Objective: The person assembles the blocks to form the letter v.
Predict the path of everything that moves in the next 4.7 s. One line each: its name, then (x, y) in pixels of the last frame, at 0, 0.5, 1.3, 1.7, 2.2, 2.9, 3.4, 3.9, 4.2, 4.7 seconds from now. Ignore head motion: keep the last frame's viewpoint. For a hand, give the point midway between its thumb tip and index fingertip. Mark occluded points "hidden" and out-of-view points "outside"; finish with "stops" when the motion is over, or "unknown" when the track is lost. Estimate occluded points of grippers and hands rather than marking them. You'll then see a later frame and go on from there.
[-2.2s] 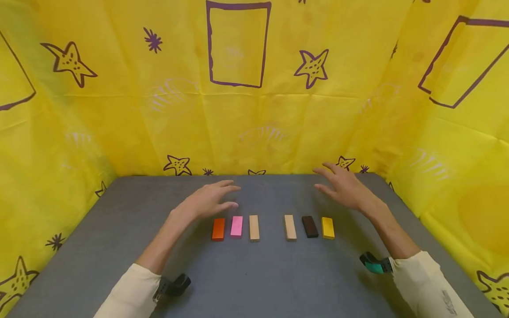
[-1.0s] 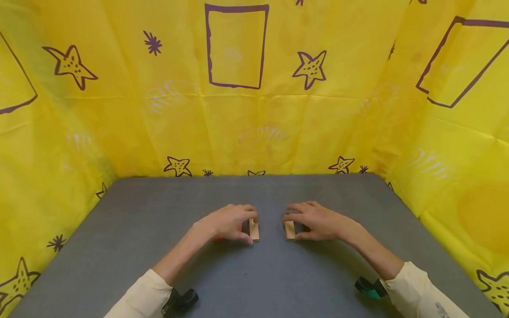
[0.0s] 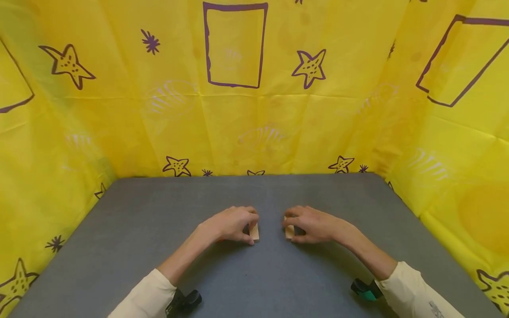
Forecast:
plain wooden block: (254, 231) (258, 231) (264, 232) (264, 232) (265, 232) (265, 232) (264, 232) (262, 229) stops
plain wooden block: (289, 231) (286, 230) (278, 232) stops
left hand: (250, 240) (253, 240) (260, 241) (261, 240) (261, 241) (262, 240) (262, 240) (262, 235) (265, 239) (262, 254)
right hand: (286, 237) (282, 235) (273, 240) (273, 240) (273, 240) (272, 239) (272, 238) (271, 231) (276, 216) (284, 206)

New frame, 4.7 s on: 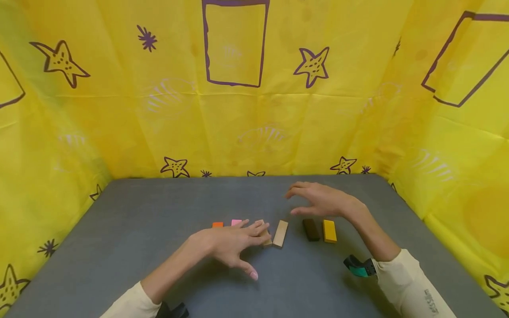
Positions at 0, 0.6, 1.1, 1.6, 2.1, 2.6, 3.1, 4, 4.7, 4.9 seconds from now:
dark brown block: (310, 230) (310, 230) (310, 230) (310, 230) (310, 230) (310, 230) (310, 230) (294, 204) (286, 210) (286, 211)
right hand: (286, 209) (289, 202) (296, 213) (306, 230) (306, 234) (307, 237) (308, 234) (289, 209) (281, 212) (284, 210)

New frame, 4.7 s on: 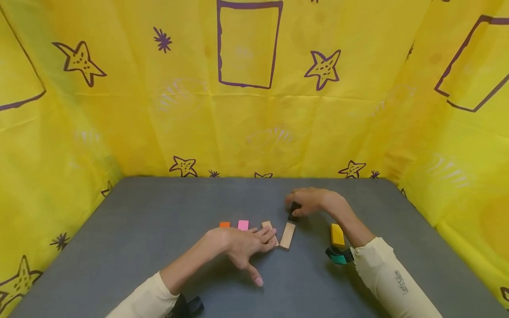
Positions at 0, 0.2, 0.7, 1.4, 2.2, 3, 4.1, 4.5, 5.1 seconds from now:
right hand: (289, 214) (292, 212) (292, 218) (290, 221) (290, 222) (290, 221) (290, 224) (291, 222) (302, 221)

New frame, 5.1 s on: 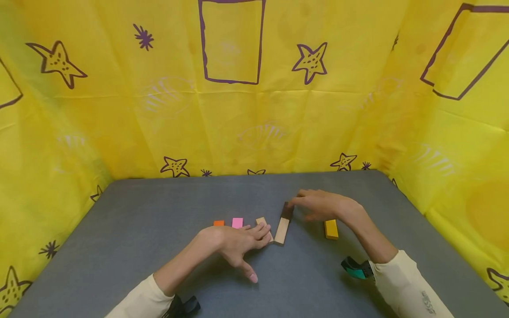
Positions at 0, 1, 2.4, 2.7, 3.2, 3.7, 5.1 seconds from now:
yellow block: (331, 229) (331, 228) (332, 227) (327, 218) (315, 205) (299, 190) (291, 197)
right hand: (294, 217) (326, 234) (330, 233) (325, 223) (312, 207) (296, 194) (288, 202)

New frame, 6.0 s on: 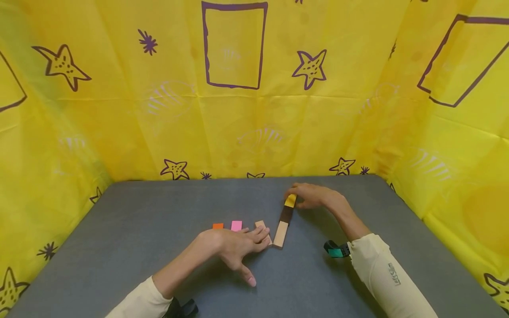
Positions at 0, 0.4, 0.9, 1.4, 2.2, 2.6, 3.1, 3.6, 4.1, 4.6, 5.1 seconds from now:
right hand: (289, 205) (290, 205) (289, 204) (295, 210) (295, 220) stops

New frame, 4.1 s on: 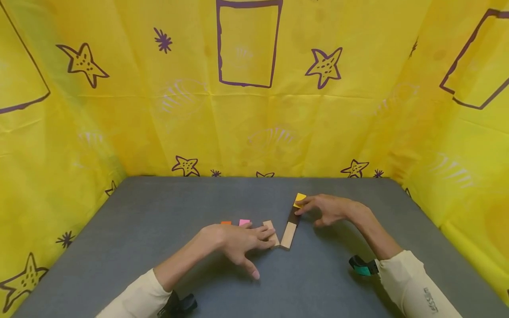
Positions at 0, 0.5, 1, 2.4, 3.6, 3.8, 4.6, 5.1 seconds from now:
pink block: (244, 223) (244, 223) (244, 231) (257, 213) (264, 212) stops
left hand: (266, 261) (248, 231) (245, 237) (258, 218) (264, 214) (263, 213) (266, 216) (266, 218)

